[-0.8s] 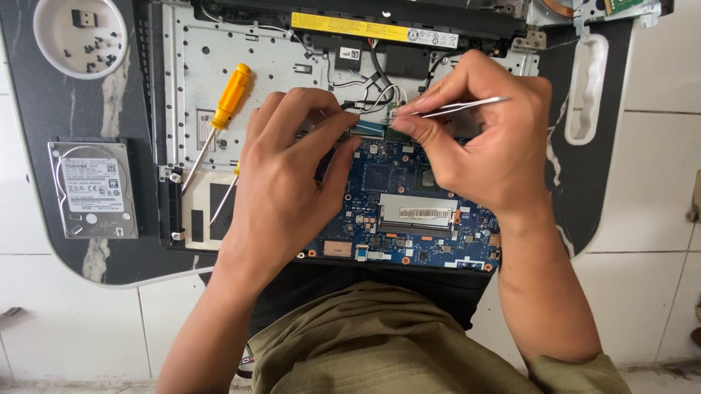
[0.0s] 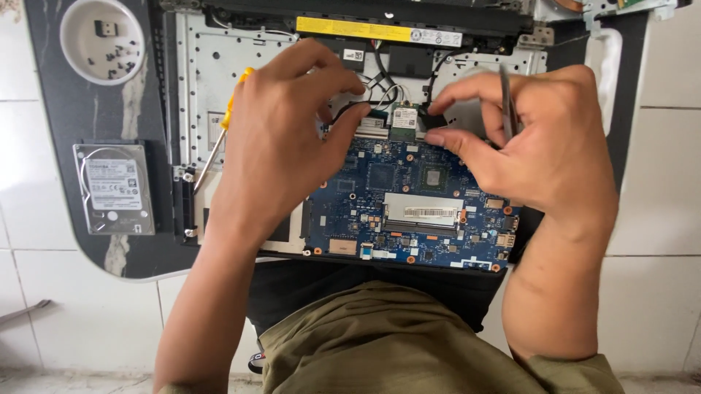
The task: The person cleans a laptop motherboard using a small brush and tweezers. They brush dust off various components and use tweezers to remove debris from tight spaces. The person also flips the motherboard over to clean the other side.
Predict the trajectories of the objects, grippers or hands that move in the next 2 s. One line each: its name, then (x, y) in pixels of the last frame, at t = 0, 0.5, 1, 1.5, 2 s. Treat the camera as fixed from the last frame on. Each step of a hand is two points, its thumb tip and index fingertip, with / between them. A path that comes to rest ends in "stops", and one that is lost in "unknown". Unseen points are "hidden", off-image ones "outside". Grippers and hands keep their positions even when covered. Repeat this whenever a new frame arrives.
metal tweezers: (507, 104) (498, 93) (507, 85) (440, 120) hidden
left hand: (365, 106)/(361, 96) (358, 124)/(356, 112) (366, 142)/(363, 115) (356, 151)/(340, 133) (389, 248)/(337, 189)
right hand: (421, 132)/(439, 111) (444, 82)/(450, 89) (441, 79)/(447, 80) (396, 112)/(394, 111) (377, 90)/(370, 94)

